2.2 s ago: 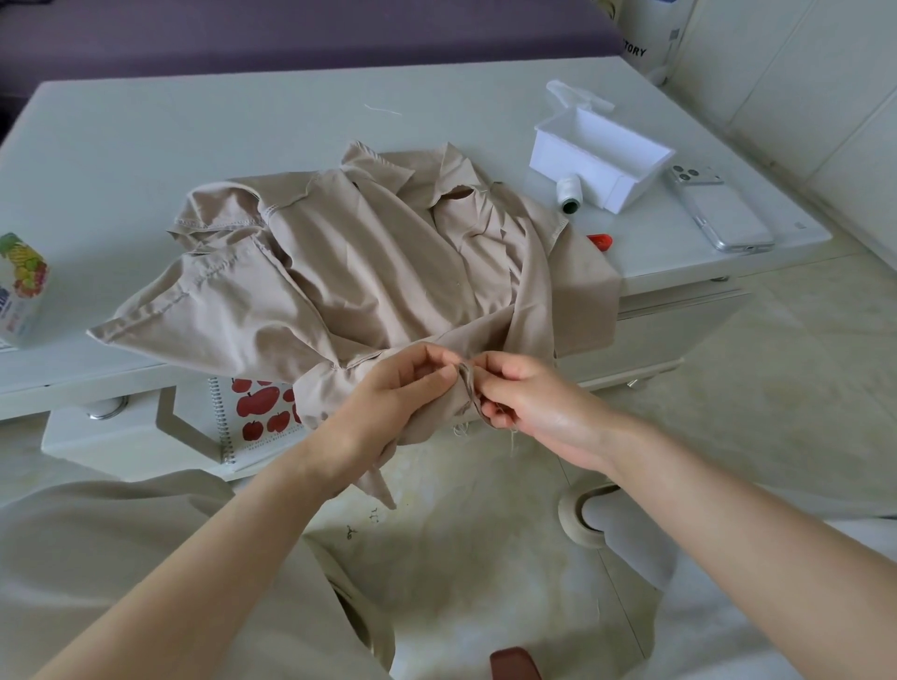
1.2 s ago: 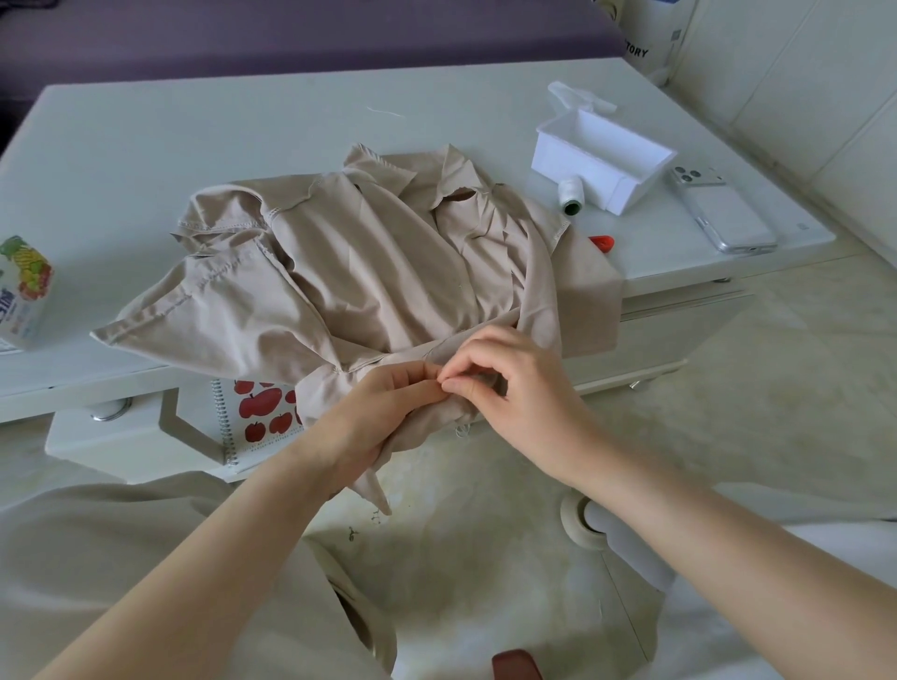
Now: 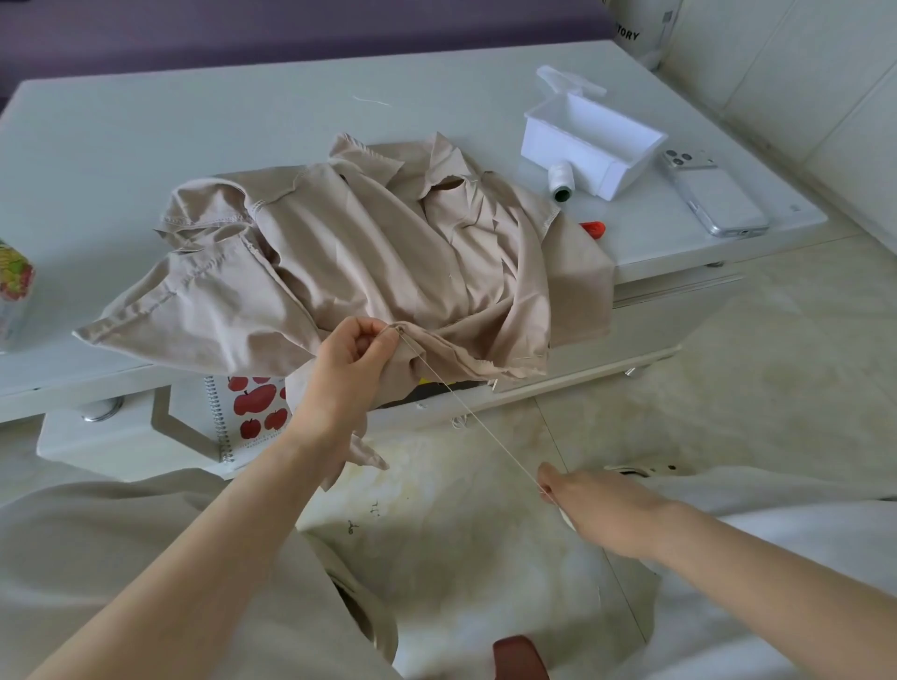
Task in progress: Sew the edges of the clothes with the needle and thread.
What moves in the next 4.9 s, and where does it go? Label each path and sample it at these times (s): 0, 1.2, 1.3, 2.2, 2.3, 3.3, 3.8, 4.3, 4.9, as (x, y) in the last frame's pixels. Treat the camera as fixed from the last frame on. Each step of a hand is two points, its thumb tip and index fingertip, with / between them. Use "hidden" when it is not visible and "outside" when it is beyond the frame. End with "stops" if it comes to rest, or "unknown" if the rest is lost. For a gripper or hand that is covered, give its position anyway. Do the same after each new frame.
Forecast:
sewing needle with white thread: (541, 481) (476, 369) (481, 369) (467, 384) (466, 383) (449, 379) (442, 373) (434, 363) (422, 358)
left hand: (395, 322)/(400, 336) (427, 380)/(423, 375) (430, 380)/(429, 379) (431, 375)/(434, 379) (432, 375)/(433, 380) (432, 374)/(433, 380) (434, 369)/(438, 376) (432, 365)/(435, 369) (427, 360)/(428, 366)
right hand: (567, 493)/(558, 489) (468, 374)/(486, 383) (475, 374)/(493, 384) (478, 386)/(477, 396) (476, 385)/(475, 395) (464, 385)/(461, 391) (453, 376)/(454, 389) (450, 364)/(446, 378) (446, 392)/(435, 371)

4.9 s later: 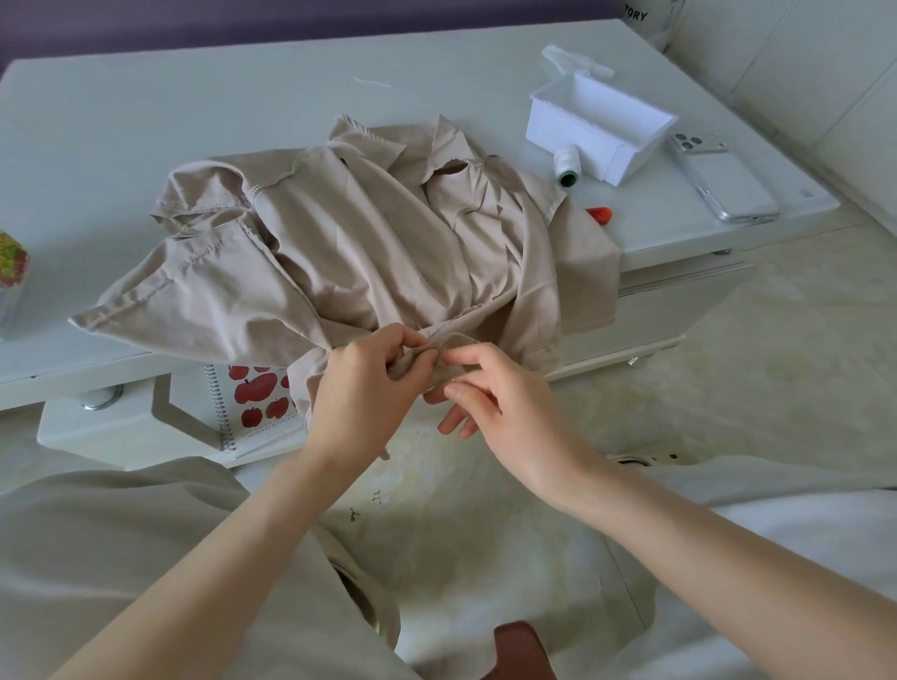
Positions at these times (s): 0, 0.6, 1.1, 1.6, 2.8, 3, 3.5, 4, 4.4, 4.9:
sewing needle with white thread: (425, 346) (417, 331) (418, 332) (463, 363) (555, 347) (556, 423) (590, 448) (487, 339) (454, 358) (457, 358)
left hand: (429, 348)/(430, 355) (416, 335)/(415, 344) (419, 338)/(418, 343) (456, 372)/(456, 372) (416, 381)/(428, 387) (408, 374)/(423, 378) (402, 364)/(414, 366) (427, 368)/(431, 375) (426, 361)/(431, 372) (429, 358)/(432, 376)
right hand: (449, 381)/(437, 360) (453, 402)/(452, 420) (487, 463)/(474, 430) (453, 310)/(463, 376) (571, 340)/(547, 363) (560, 411)/(552, 441) (598, 441)/(589, 464) (508, 336)/(501, 345) (466, 344)/(454, 354) (468, 353)/(459, 367)

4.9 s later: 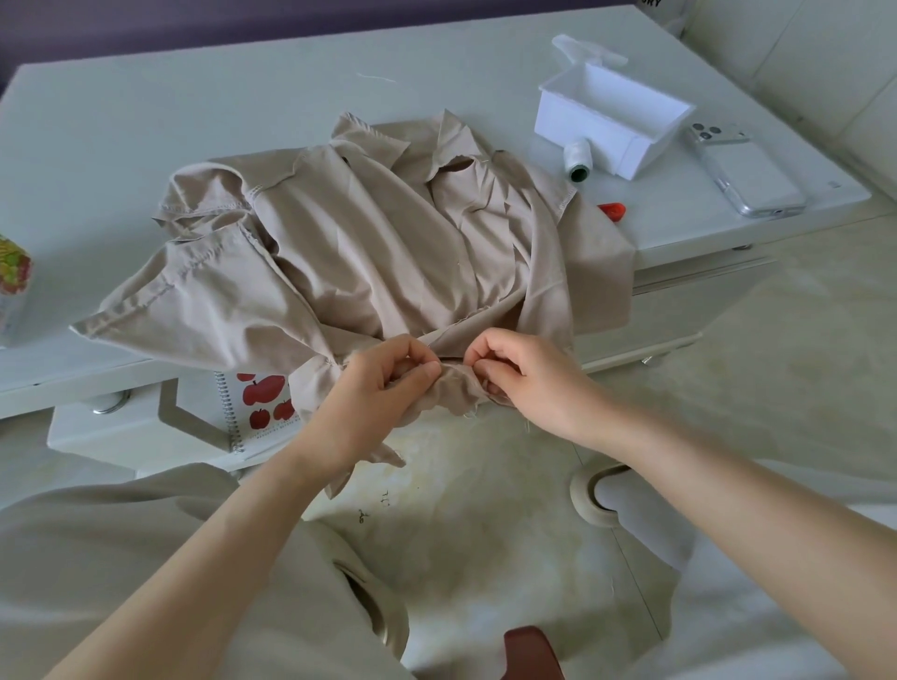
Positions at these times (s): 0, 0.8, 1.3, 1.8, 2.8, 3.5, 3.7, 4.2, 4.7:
sewing needle with white thread: (462, 363) (451, 357) (452, 358) (451, 352) (439, 345) (521, 466) (499, 426) (442, 368) (467, 454)
left hand: (434, 364)/(437, 383) (435, 353)/(441, 374) (447, 362)/(447, 383) (438, 354)/(451, 369) (439, 355)/(453, 368) (421, 351)/(424, 358) (426, 355)/(432, 363) (427, 365)/(434, 377) (421, 356)/(425, 367)
right hand: (474, 358)/(465, 373) (452, 363)/(444, 379) (454, 360)/(446, 369) (458, 350)/(441, 358) (433, 355)/(434, 366) (527, 483)/(525, 491) (491, 427)/(499, 427) (447, 378)/(456, 394) (465, 451)/(471, 468)

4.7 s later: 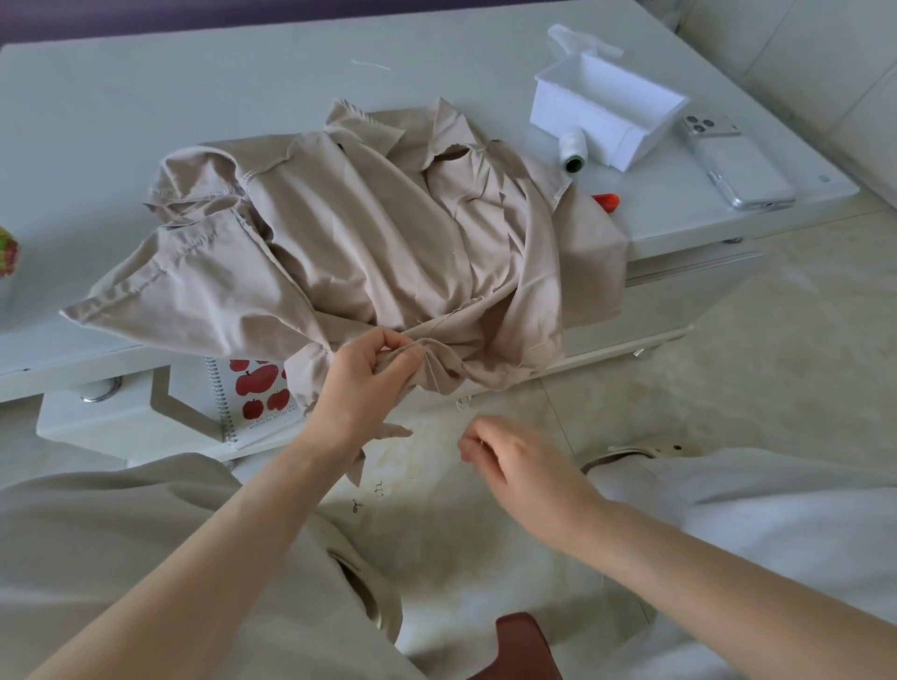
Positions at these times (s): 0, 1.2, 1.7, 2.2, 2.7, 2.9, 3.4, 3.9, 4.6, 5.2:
sewing needle with white thread: (461, 440) (428, 351) (440, 398) (450, 345) (451, 340) (453, 340) (445, 380) (432, 371) (435, 352) (428, 346)
left hand: (416, 343)/(419, 354) (416, 339)/(418, 353) (417, 343)/(420, 352) (412, 347)/(426, 360) (420, 367)/(427, 383) (412, 363)/(419, 378) (415, 351)/(420, 364) (421, 359)/(434, 360) (427, 355)/(438, 352) (421, 350)/(435, 349)
right hand: (459, 437)/(465, 454) (420, 358)/(431, 365) (439, 402)/(449, 409) (445, 350)/(446, 332) (453, 345)/(458, 365) (476, 332)/(446, 333) (455, 384)/(462, 392) (442, 376)/(441, 388) (449, 362)/(433, 367) (431, 384)/(413, 364)

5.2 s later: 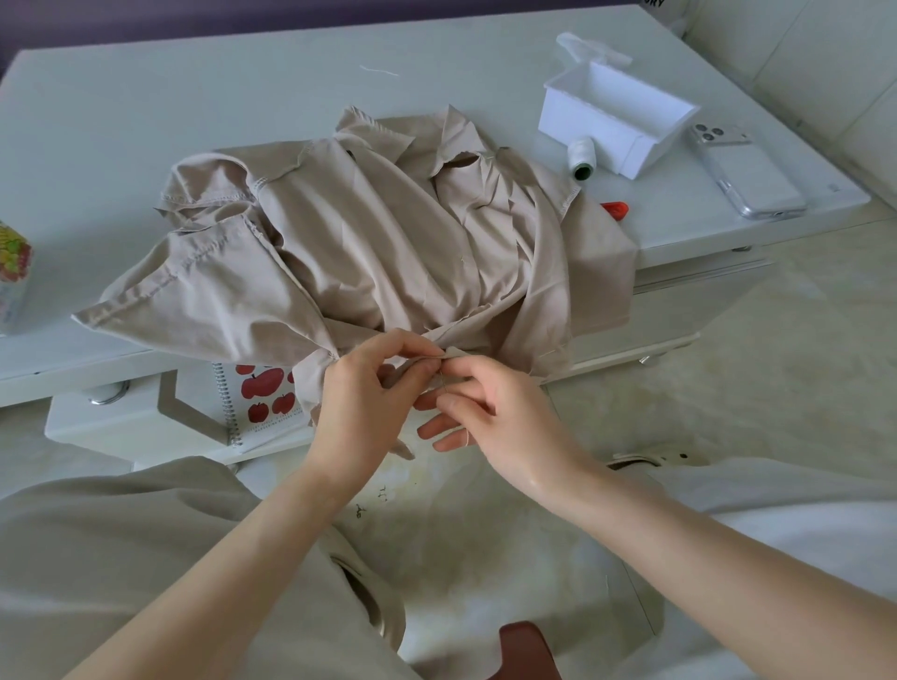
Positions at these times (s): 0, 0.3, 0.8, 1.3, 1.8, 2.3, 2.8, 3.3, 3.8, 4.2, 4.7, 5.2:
sewing needle with white thread: (437, 355) (429, 327) (401, 308) (383, 300) (443, 343) (437, 334) (441, 306) (540, 332) (550, 423) (483, 378) (558, 376) (482, 374)
left hand: (430, 358)/(444, 357) (442, 364)/(454, 365) (413, 341)/(424, 342) (398, 328)/(406, 330) (430, 364)/(445, 365) (430, 372)/(447, 370) (427, 374)/(445, 374) (430, 399)/(448, 404) (442, 395)/(454, 399) (437, 384)/(445, 397) (437, 384)/(446, 395) (440, 374)/(449, 387)
right hand: (440, 392)/(422, 371) (445, 379)/(443, 399) (502, 450)/(472, 441) (512, 493)/(460, 457) (471, 335)/(459, 345) (436, 331)/(435, 350) (439, 322)/(421, 336) (547, 339)/(527, 356) (543, 431)/(545, 440) (472, 387)/(482, 414) (546, 384)/(560, 412) (467, 399)/(480, 395)

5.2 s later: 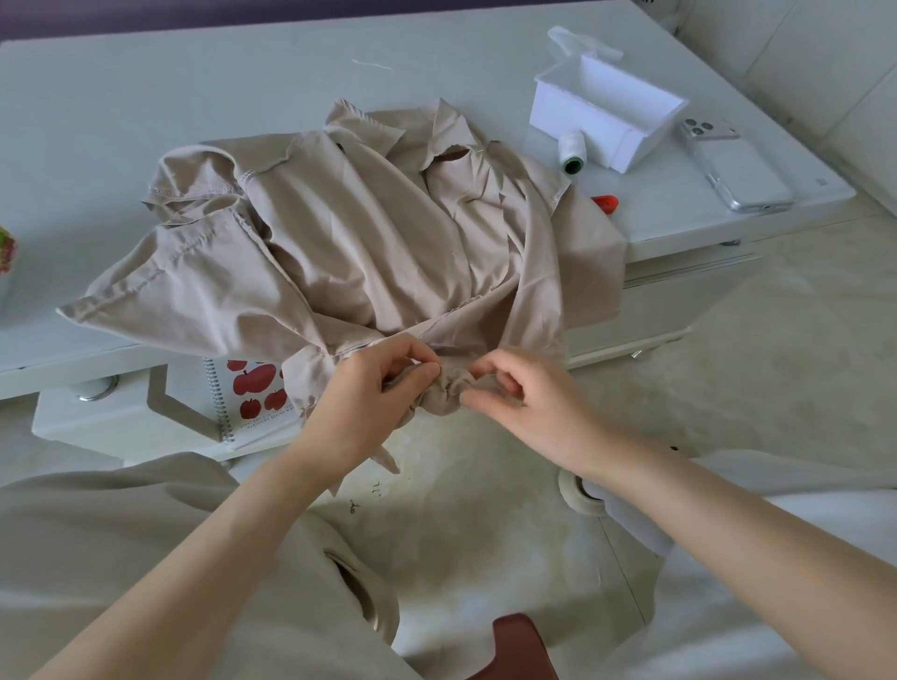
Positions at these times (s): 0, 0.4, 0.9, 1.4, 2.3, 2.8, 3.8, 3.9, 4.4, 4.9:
sewing needle with white thread: (472, 366) (493, 365) (454, 373) (448, 381) (450, 382) (448, 379) (446, 362) (444, 360) (423, 354) (394, 422)
left hand: (430, 367)/(439, 379) (421, 379)/(425, 387) (424, 388)/(432, 399) (422, 375)/(428, 386) (425, 376)/(429, 387) (428, 374)/(442, 387) (435, 367)/(447, 386) (433, 366)/(445, 381) (428, 360)/(438, 379) (406, 370)/(418, 381)
right hand: (457, 391)/(470, 387) (484, 383)/(497, 402) (459, 354)/(453, 362) (448, 373)/(445, 383) (453, 374)/(454, 389) (447, 382)/(440, 393) (460, 353)/(446, 351) (462, 358)/(439, 353) (428, 377)/(411, 333) (396, 417)/(398, 423)

